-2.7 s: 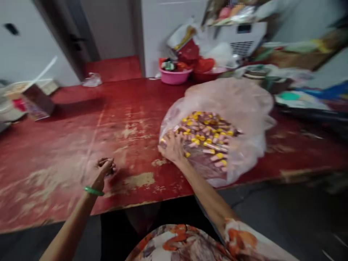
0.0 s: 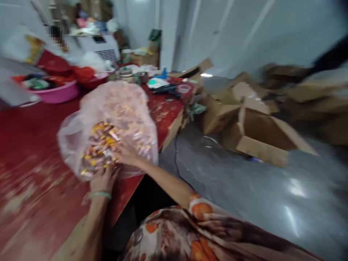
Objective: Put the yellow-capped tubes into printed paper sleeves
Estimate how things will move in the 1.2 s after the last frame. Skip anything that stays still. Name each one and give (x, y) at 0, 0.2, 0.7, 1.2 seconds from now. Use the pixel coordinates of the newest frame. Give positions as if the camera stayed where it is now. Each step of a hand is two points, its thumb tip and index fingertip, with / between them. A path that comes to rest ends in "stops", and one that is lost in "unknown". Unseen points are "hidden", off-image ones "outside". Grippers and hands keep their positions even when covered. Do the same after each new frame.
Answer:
left hand: (117, 169)/(110, 166) (117, 170)/(110, 166) (101, 183)/(97, 181) (105, 185)/(102, 183)
right hand: (113, 155)/(113, 151) (121, 153)/(119, 148) (134, 145)/(134, 142) (129, 141)/(130, 136)

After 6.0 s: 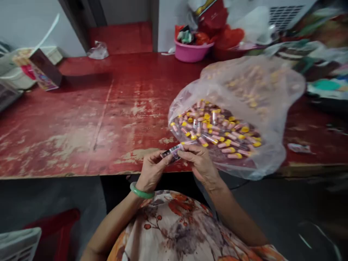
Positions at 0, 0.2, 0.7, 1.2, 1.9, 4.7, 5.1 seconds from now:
stack of printed sleeves: (172, 152) (159, 156) (146, 157) (139, 158) (133, 158) (142, 155) (138, 154)
yellow-capped pink tube: hidden hidden hidden (188, 126) (158, 155) (164, 157) (157, 161)
left hand: (176, 155)/(173, 154) (161, 157)/(159, 157) (144, 149)/(153, 150) (140, 153)/(147, 150) (127, 157)/(140, 147) (147, 142)/(147, 149) (148, 148)/(147, 153)
right hand: (178, 152)/(176, 153) (164, 154)/(164, 157) (161, 157)/(156, 152) (188, 128)/(184, 124) (149, 156)/(152, 156) (167, 162)/(168, 157) (157, 165)/(156, 161)

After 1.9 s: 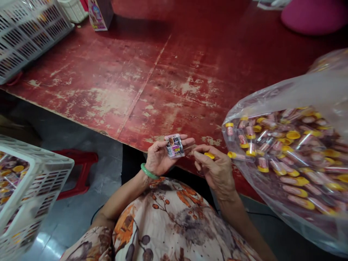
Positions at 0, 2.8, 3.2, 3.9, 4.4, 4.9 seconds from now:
stack of printed sleeves: (175, 146) (183, 146) (184, 146) (186, 155) (184, 157) (184, 157)
yellow-capped pink tube: (206, 156) (225, 168) (211, 168) (207, 160) (204, 161) (203, 158)
left hand: (169, 142)/(185, 137) (198, 136)/(190, 141) (205, 146)/(191, 147) (208, 164)/(199, 155) (205, 164)/(198, 158) (204, 164)/(197, 158)
right hand: (194, 152)/(194, 152) (219, 171)/(230, 171) (199, 167)/(208, 167) (208, 169)/(207, 163) (206, 171)/(205, 165) (204, 169)/(201, 163)

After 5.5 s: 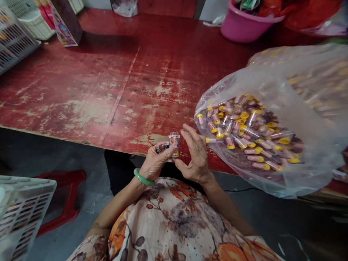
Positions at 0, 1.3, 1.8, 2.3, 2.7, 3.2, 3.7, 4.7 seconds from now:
stack of printed sleeves: (163, 148) (149, 126) (139, 87) (146, 107) (153, 129) (152, 135) (149, 136) (146, 141)
yellow-capped pink tube: (175, 145) (160, 122) (144, 86) (141, 89) stops
yellow-capped pink tube: hidden hidden (209, 138) (192, 135) (176, 145) (175, 140) (177, 144) (180, 145)
left hand: (177, 148)/(175, 146) (163, 121)/(157, 129) (147, 85)/(142, 91) unknown
right hand: (178, 156)/(180, 133) (194, 145)/(195, 131) (216, 142)/(207, 134) (195, 135)/(194, 130) (169, 138)/(168, 139) (177, 137)/(173, 138) (174, 146)/(172, 143) (175, 145)/(173, 144)

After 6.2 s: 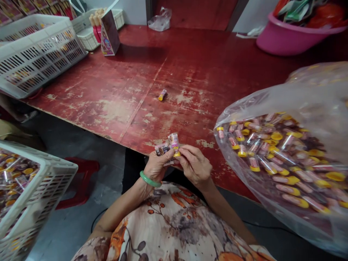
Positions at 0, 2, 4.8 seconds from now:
stack of printed sleeves: (163, 150) (163, 96) hidden
yellow-capped pink tube: (175, 145) (168, 94) (168, 95)
left hand: (177, 150)/(173, 147) (171, 97)/(168, 99) unknown
right hand: (179, 156)/(176, 150) (202, 155)/(198, 154) (184, 154)/(185, 148)

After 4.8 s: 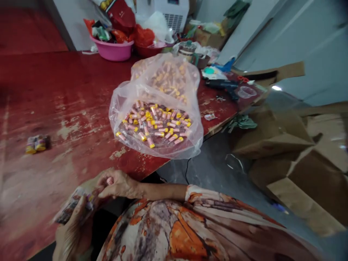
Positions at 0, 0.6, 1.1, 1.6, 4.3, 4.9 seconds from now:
stack of printed sleeves: hidden (50, 229) (56, 221) (56, 223) hidden (135, 164)
yellow-capped pink tube: (103, 186) (91, 209) (83, 209) (83, 209) (178, 160) (159, 167)
right hand: (96, 199)/(101, 185) (94, 211)/(85, 212) (95, 206)/(76, 210) (93, 208)/(79, 210) (174, 165)/(172, 163) (165, 175)/(163, 170)

